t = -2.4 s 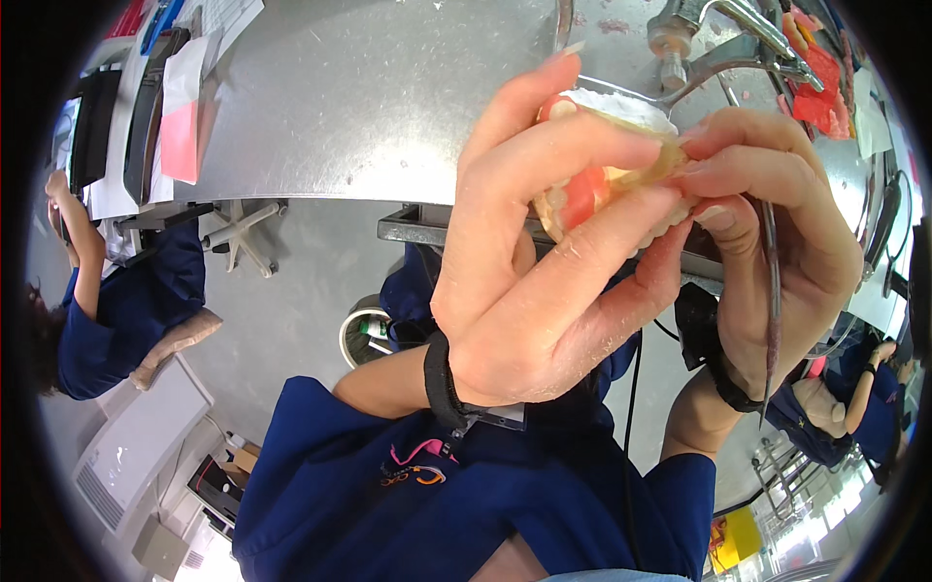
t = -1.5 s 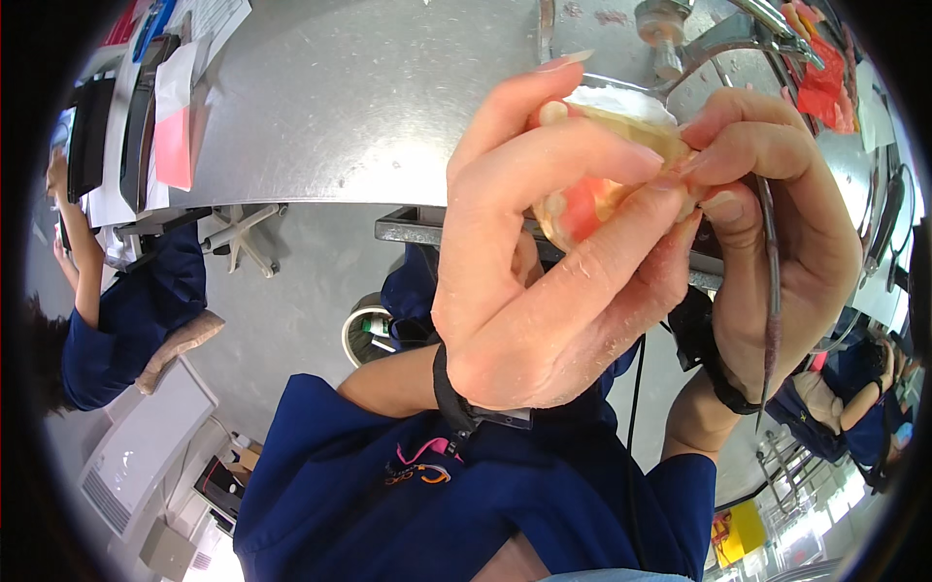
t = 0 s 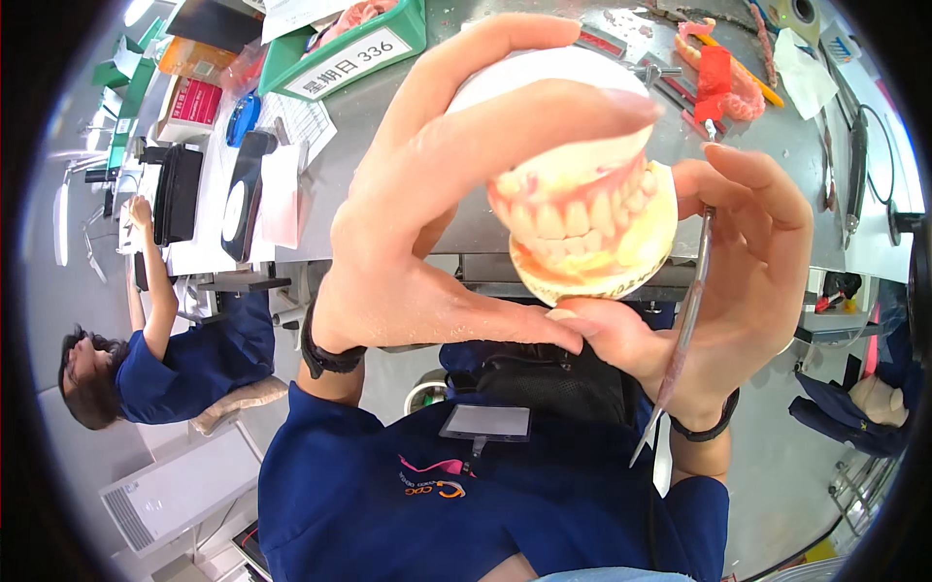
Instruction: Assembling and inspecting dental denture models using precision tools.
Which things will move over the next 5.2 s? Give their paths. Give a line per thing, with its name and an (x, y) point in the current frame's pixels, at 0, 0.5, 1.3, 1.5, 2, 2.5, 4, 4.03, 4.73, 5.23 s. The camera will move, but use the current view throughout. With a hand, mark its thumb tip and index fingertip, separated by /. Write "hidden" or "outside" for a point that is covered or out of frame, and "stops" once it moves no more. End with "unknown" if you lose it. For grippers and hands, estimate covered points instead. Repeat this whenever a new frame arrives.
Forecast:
denture models on metal articulator: (575, 182) (567, 195) (529, 70) (536, 58) (585, 71) (581, 83) (514, 95) (514, 94) (506, 111) (507, 117)
metal wax carving knife: (687, 320) (697, 361) (747, 226) (758, 126) stops
black and silver butane torch: (906, 221) (906, 221) (906, 221) (906, 221) hidden (705, 38) (748, 86) (748, 85) hidden (900, 209)
left hand: (622, 249)/(561, 5) (578, 328)/(597, 93) (557, 38)/outside (540, 22)/outside (551, 32)/outside (554, 28)/outside (537, 29)/(562, 17) (537, 28)/(562, 16) (531, 66)/(557, 24) (521, 80)/(550, 47)
right hand: (552, 315)/(719, 136) (534, 353)/(729, 148) (708, 150)/(720, 106) (800, 131)/(793, 95) unknown

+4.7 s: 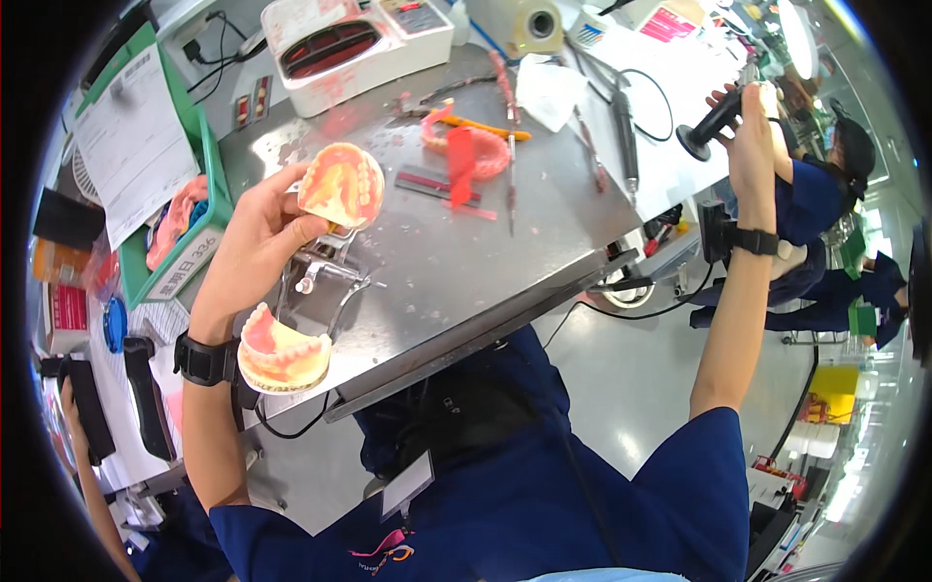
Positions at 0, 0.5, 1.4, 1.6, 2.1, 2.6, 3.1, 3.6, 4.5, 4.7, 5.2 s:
denture models on metal articulator: (317, 269) (321, 272) (296, 281) (296, 285) (282, 297) (287, 304) (285, 305) stops
black and silver butane torch: (717, 119) (696, 127) stops
left hand: (322, 225)/(331, 173) (319, 240)/(331, 196) (289, 338)/(208, 302) (267, 340)/(196, 290) (380, 317)/(337, 288) (367, 305)/(352, 296) (364, 311)/(355, 298) (357, 304)/(352, 290) (385, 297)/(359, 283) (376, 294)/(358, 287) (380, 302)/(362, 293)
right hand: (756, 86)/(720, 89) (723, 100)/(714, 114) outside (593, 440)/(568, 333) (380, 294)/(381, 184) (387, 296)/(392, 194) (397, 298)/(381, 210) (380, 303)/(396, 199) (385, 295)/(383, 196) (389, 293)/(379, 207) (382, 299)/(375, 214)

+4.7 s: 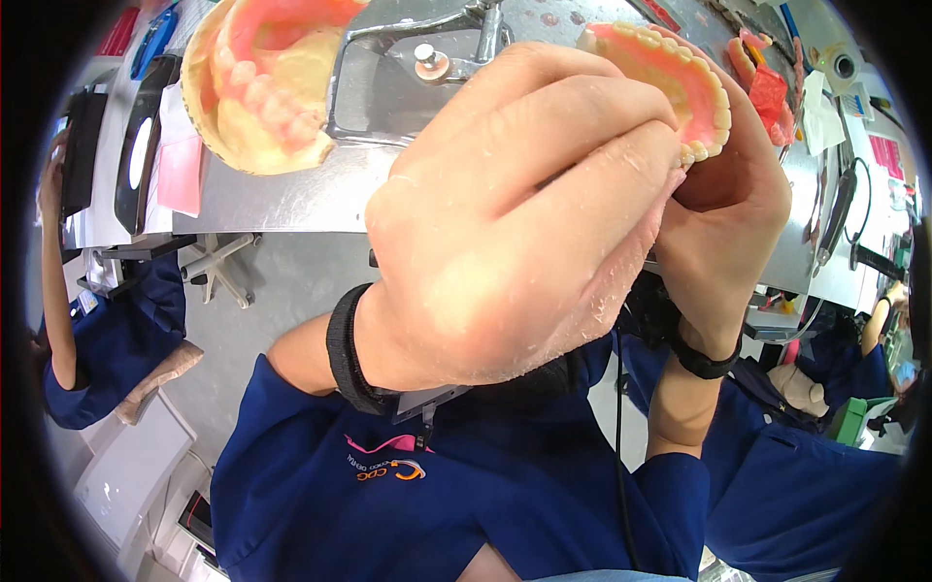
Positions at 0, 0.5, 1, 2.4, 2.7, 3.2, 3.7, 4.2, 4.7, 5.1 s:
denture models on metal articulator: (444, 73) (447, 69) (447, 67) (578, 130) (650, 223) (606, 412) (602, 381) (605, 375) (565, 188) (566, 170)
left hand: (642, 148)/(669, 123) (631, 161)/(656, 134) (628, 178)/(644, 119) (445, 286)/outside (494, 352)/outside (544, 484)/(800, 97) (559, 440)/(727, 107) (553, 469)/(744, 118) (590, 282)/outside (588, 235)/outside
right hand: (617, 155)/(682, 57) (611, 157)/(673, 59) (615, 160)/(679, 65) (784, 357)/(684, 9) (777, 510)/(751, 1) (775, 575)/(744, 47) (763, 537)/(745, 85) (768, 482)/(704, 87) (603, 289)/(657, 190) (574, 269)/(659, 177)

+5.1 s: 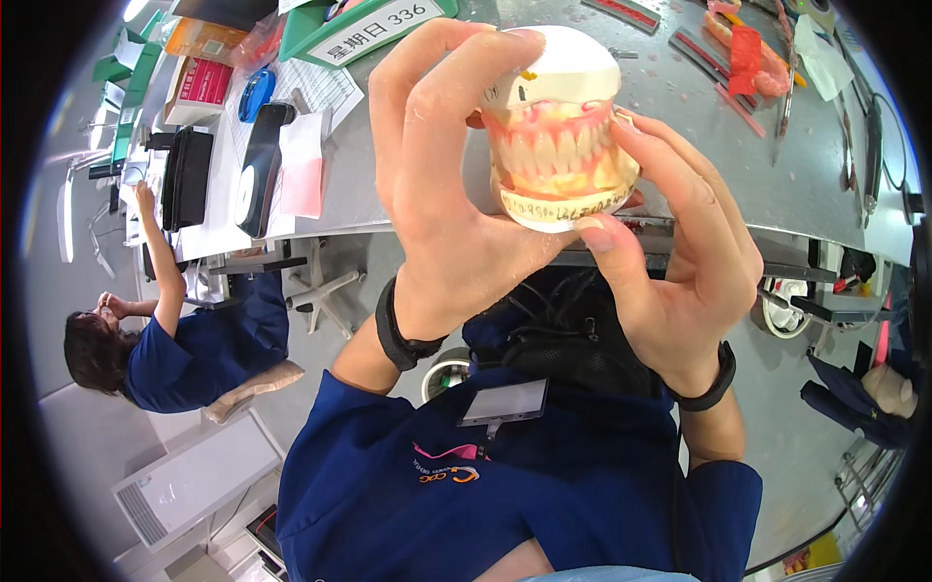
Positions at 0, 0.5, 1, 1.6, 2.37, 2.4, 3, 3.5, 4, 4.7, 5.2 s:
denture models on metal articulator: (561, 138) (564, 137) (561, 134) (554, 88) (539, 75) (538, 74) (539, 75) (539, 77) (541, 74) (547, 79) (547, 80)
left hand: (611, 197)/(497, 25) (613, 215)/(544, 24) (581, 219)/(559, 42) (549, 44)/outside outside outside outside outside outside outside outside
right hand: (593, 214)/(628, 128) (572, 222)/(666, 104) (564, 233)/(660, 118) (591, 284)/(655, 149) (589, 301)/(655, 163) (590, 300)/(656, 162) stops

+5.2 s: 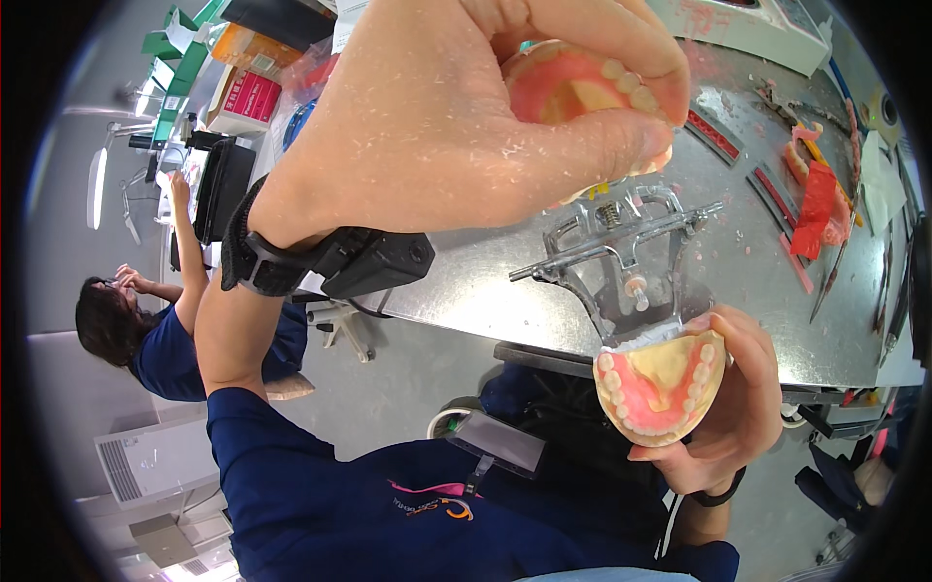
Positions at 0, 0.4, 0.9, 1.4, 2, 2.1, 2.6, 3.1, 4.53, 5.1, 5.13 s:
denture models on metal articulator: (622, 244) (632, 246) (644, 282) (644, 327) (651, 330) (653, 328) (701, 321) (708, 322) (690, 293) stops
left hand: (661, 144)/(696, 113) (651, 299)/(693, 88) (588, 392)/(696, 170) (673, 348)/(734, 294) (672, 347)/(741, 286) (666, 353)/(726, 298) (670, 337)/(726, 261) (650, 327)/(690, 237) (661, 372)/(668, 353) (660, 365)/(669, 364) (662, 367)/(670, 368)
right hand: (612, 444)/(708, 323) (622, 429)/(716, 315) (590, 398)/(742, 253) (584, 423)/(758, 290) (605, 428)/(740, 321) (609, 415)/(742, 310) (640, 395)/(813, 305) (643, 397)/(796, 298) (702, 353)/(708, 330) stops

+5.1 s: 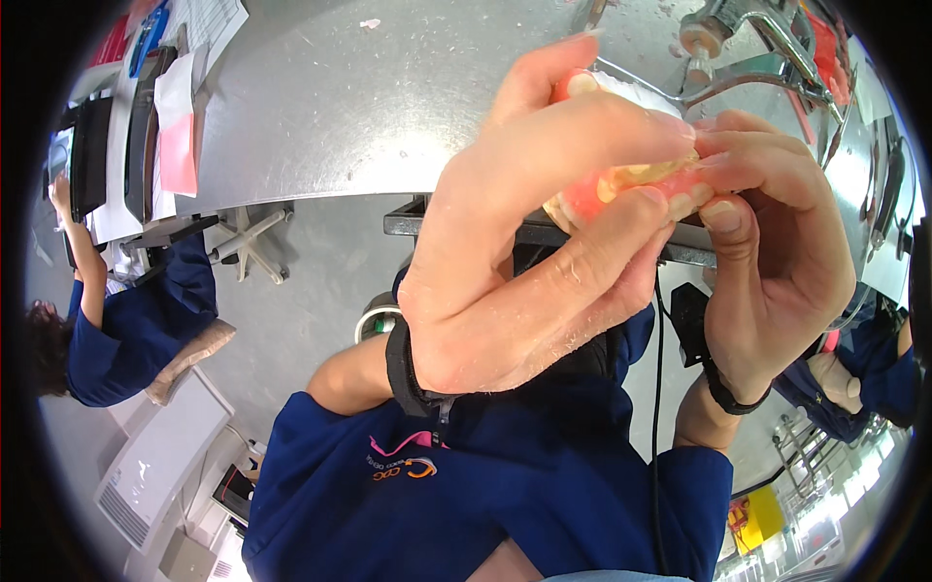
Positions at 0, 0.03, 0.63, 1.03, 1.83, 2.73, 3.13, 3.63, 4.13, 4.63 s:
denture models on metal articulator: (677, 95) (679, 95) (637, 69) (730, 187) (765, 188) (685, 131) (692, 148) (705, 154) (704, 148) (720, 152)
metal wax carving knife: hidden hidden (838, 133) (838, 133) (838, 133) (880, 264) (854, 254) (862, 276) (850, 254) (830, 203)
right hand: (703, 196)/(711, 164) (703, 196)/(712, 165) (582, 225)/(727, 129) (618, 363)/(864, 231) (732, 340)/(831, 182) (872, 262)/(876, 231) (859, 248)/(850, 207) (857, 266)/(856, 238) (854, 252)/(842, 214) (834, 197)/(812, 166)

